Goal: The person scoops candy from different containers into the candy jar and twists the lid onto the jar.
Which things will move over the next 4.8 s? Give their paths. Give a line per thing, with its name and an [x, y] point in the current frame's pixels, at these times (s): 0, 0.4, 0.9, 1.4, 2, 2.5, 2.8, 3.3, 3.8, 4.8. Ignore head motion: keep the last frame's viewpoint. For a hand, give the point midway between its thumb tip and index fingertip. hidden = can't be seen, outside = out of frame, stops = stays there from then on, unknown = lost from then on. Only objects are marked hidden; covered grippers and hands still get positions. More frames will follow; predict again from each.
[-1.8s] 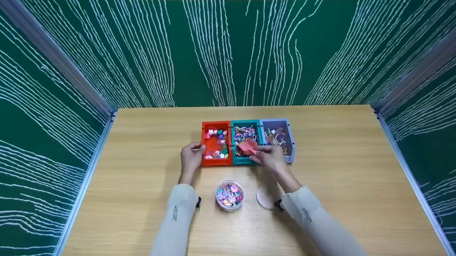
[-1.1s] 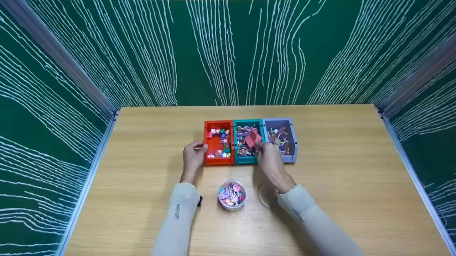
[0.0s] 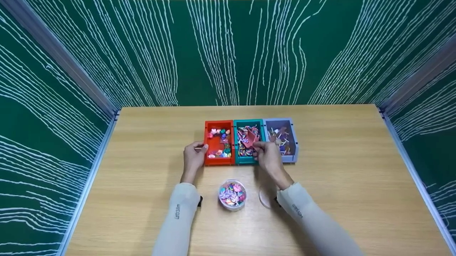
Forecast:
pink plastic scoop: [251, 139] [249, 140] [247, 141] [250, 142] [250, 141] [250, 141] [250, 141] [252, 141] [256, 141] [259, 150]
scoopful of swirl lollipop candies: hidden hidden hidden [244, 136] [245, 136] [245, 136] [245, 136] [245, 135] [248, 135] [250, 146]
right hand: [264, 145] [264, 146] [262, 146] [265, 145] [265, 146] [262, 145] [265, 145] [269, 147] [274, 148] [281, 159]

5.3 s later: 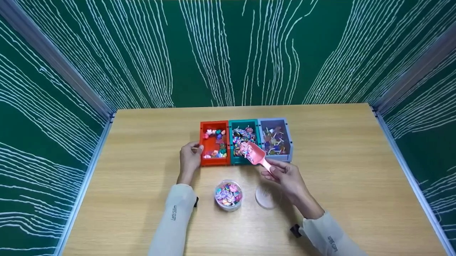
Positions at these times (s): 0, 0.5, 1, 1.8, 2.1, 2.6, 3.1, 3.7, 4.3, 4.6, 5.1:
pink plastic scoop: [256, 154] [252, 169] [252, 178] [248, 190] [246, 194] [244, 195] [242, 195] [242, 194] [242, 191] [246, 181] [271, 163]
scoopful of swirl lollipop candies: [247, 150] [243, 166] [243, 176] [239, 189] [236, 192] [236, 194] [235, 195] [233, 195] [228, 194] [228, 194] hidden
left hand: [211, 143] [210, 143] [212, 151] [238, 188] [240, 192] [239, 191] [239, 192] [238, 192] [239, 192] [239, 191] [223, 162]
right hand: [278, 162] [278, 174] [278, 184] [275, 194] [273, 197] [270, 199] [268, 200] [261, 200] [263, 198] [272, 189] [295, 175]

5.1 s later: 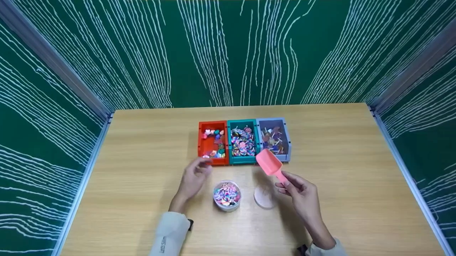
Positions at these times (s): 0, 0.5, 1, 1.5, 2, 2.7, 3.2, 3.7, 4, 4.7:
pink plastic scoop: [269, 163] [279, 158] [279, 156] [282, 156] [281, 153] [273, 147] [271, 143] stops
left hand: [221, 162] [210, 144] stops
right hand: [293, 175] [299, 169] [298, 166] [301, 162] [299, 156] [290, 151] [286, 149] [284, 147] stops

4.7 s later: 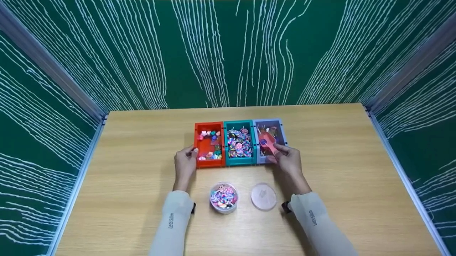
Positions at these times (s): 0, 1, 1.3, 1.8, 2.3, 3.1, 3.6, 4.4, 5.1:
pink plastic scoop: [267, 142] [267, 139] [267, 139] [267, 139] [266, 138] [267, 137] [270, 139] [272, 143] [271, 151]
scoopful of translucent lollipop candies: [264, 140] [264, 139] [264, 139] [264, 139] [264, 137] [264, 137] [266, 139] [269, 144] [266, 151]
left hand: [205, 145] [205, 146] [204, 146] [205, 145] [205, 145] [205, 145] [205, 146] [203, 147] [230, 182]
right hand: [284, 146] [284, 144] [283, 145] [284, 145] [281, 141] [285, 146] [289, 148] [295, 154] [295, 161]

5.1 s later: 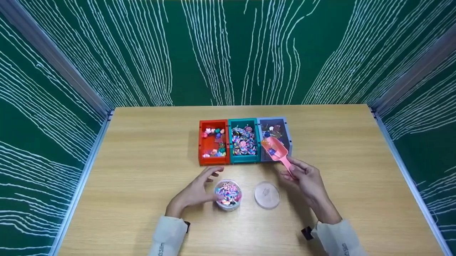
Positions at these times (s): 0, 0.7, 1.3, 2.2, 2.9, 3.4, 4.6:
pink plastic scoop: [275, 149] [261, 168] [250, 183] [240, 192] [239, 191] [242, 189] [251, 177]
scoopful of translucent lollipop candies: [270, 149] [256, 168] [245, 184] [237, 191] [230, 192] [226, 196] hidden
left hand: [233, 179] [239, 190] stops
right hand: [299, 161] [288, 178] [278, 189] [267, 197] [262, 198] [267, 199] [279, 188]

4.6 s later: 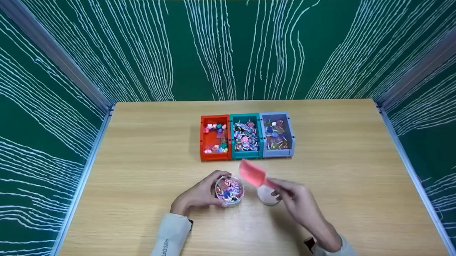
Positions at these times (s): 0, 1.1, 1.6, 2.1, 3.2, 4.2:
pink plastic scoop: [253, 174] [286, 149] [284, 149] [285, 147] [277, 139] [274, 139]
left hand: [239, 187] [208, 143] [212, 139] stops
right hand: [281, 184] [306, 159] [304, 157] [304, 154] [295, 142] [289, 142]

